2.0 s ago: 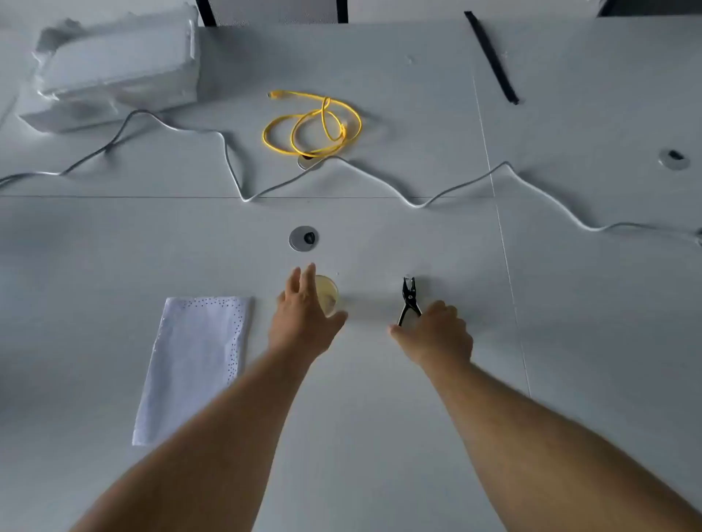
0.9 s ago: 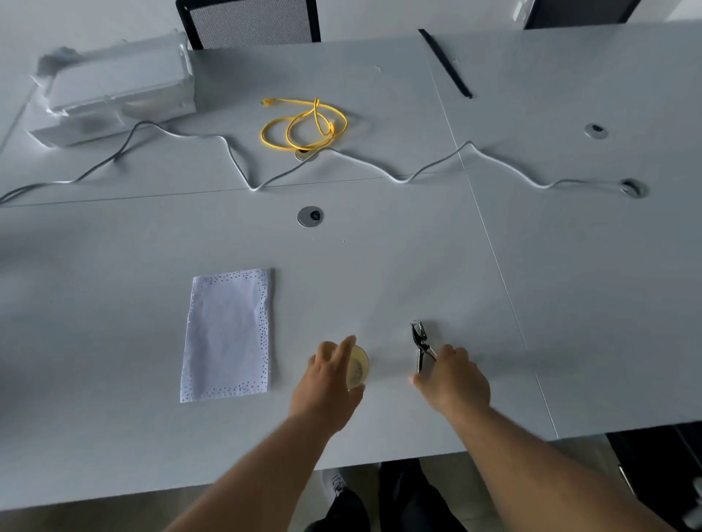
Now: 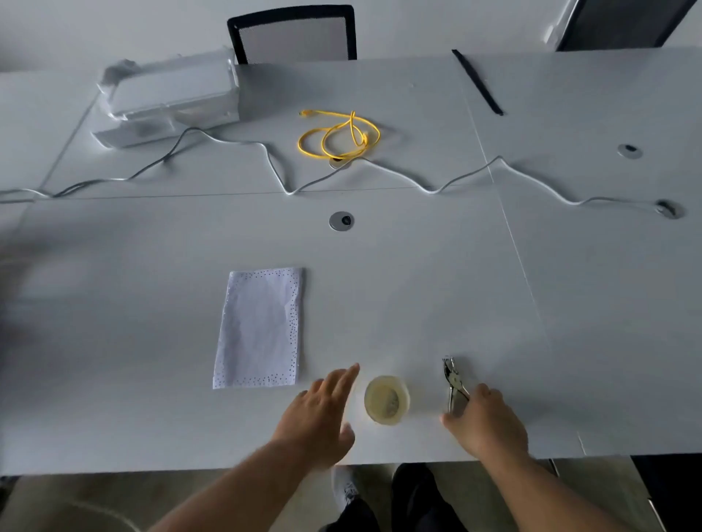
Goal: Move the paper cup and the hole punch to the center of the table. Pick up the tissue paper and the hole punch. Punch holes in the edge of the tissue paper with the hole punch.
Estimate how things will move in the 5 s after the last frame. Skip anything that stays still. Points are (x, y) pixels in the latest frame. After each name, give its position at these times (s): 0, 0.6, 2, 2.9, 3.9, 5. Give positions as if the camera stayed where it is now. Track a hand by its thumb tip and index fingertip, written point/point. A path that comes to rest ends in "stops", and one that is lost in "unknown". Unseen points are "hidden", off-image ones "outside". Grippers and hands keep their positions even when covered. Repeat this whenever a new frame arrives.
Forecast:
metal plier-style hole punch: (455, 383) (463, 370) (502, 283) (446, 434) (418, 405) (418, 409)
white tissue paper with punched edges: (260, 327) (280, 333) (412, 218) (377, 341) (378, 329) (378, 325)
left hand: (351, 420)/(355, 357) (267, 359)/(242, 346) (383, 308)/(392, 293) (372, 434)/(368, 413) (368, 399)/(369, 407) (369, 392)/(372, 383)
right hand: (442, 409)/(473, 401) (456, 377)/(481, 392) (433, 299)/(436, 266) (438, 448)/(440, 442) (404, 409)/(422, 419) (406, 410)/(427, 425)

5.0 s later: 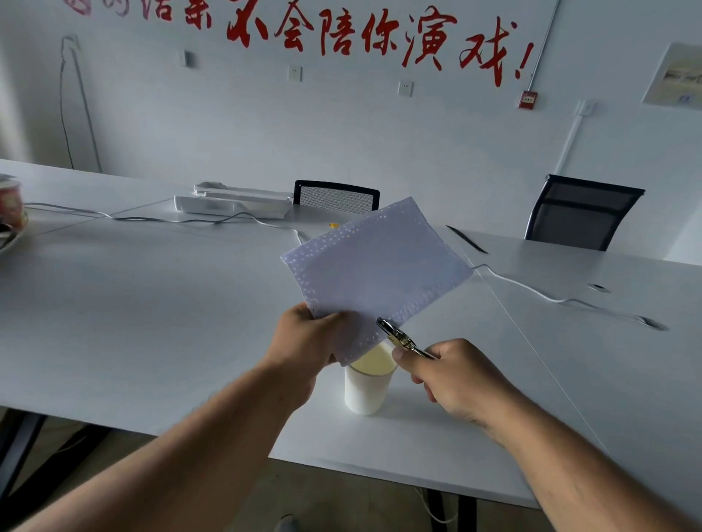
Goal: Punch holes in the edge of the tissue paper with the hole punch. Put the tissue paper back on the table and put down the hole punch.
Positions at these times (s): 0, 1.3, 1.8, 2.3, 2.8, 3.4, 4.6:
metal plier-style hole punch: (410, 347) (400, 339) (399, 342) (410, 350) (394, 347) (391, 345) (442, 358)
white tissue paper with punched edges: (375, 274) (374, 269) (372, 281) (377, 272) (374, 273) (375, 275) (215, 323)
left hand: (356, 321)/(360, 314) (344, 327)/(348, 323) (346, 323)/(356, 311) (343, 327)/(354, 317) (340, 329)/(352, 319) (343, 329)/(354, 319) (216, 346)/(213, 336)
right hand: (395, 344)/(420, 379) (397, 335)/(410, 380) (395, 339)/(416, 384) (406, 334)/(410, 381) (395, 338)/(404, 384) (396, 340)/(406, 384) (446, 367)/(443, 389)

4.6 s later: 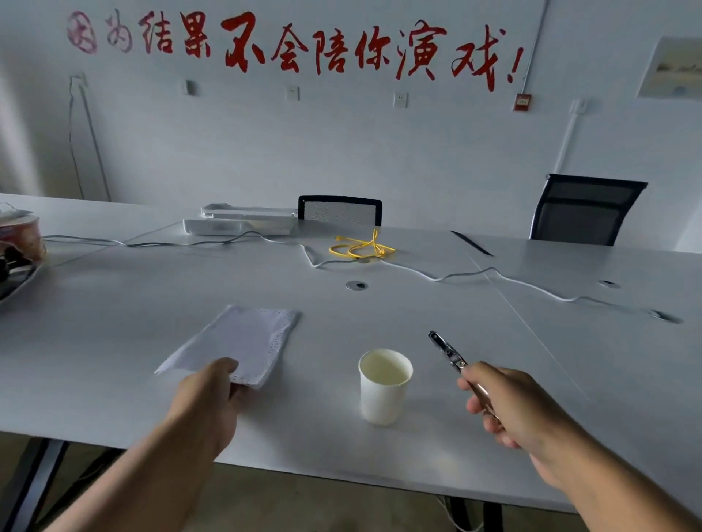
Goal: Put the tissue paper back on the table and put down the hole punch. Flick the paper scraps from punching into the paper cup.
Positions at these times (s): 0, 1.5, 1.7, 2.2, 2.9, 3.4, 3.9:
metal plier-style hole punch: (461, 366) (539, 417) stops
left hand: (238, 366)/(234, 357) (366, 487)/(386, 520) (348, 456)/(395, 499) (336, 438)/(388, 484) (331, 405)/(384, 451) (407, 281)/(404, 325) (383, 277)/(394, 300)
right hand: (465, 375)/(463, 397) (427, 451)/(408, 419) (426, 451)/(394, 439) (392, 488)/(367, 440) (441, 391)/(431, 407) (435, 391)/(429, 404) (434, 390)/(426, 401)

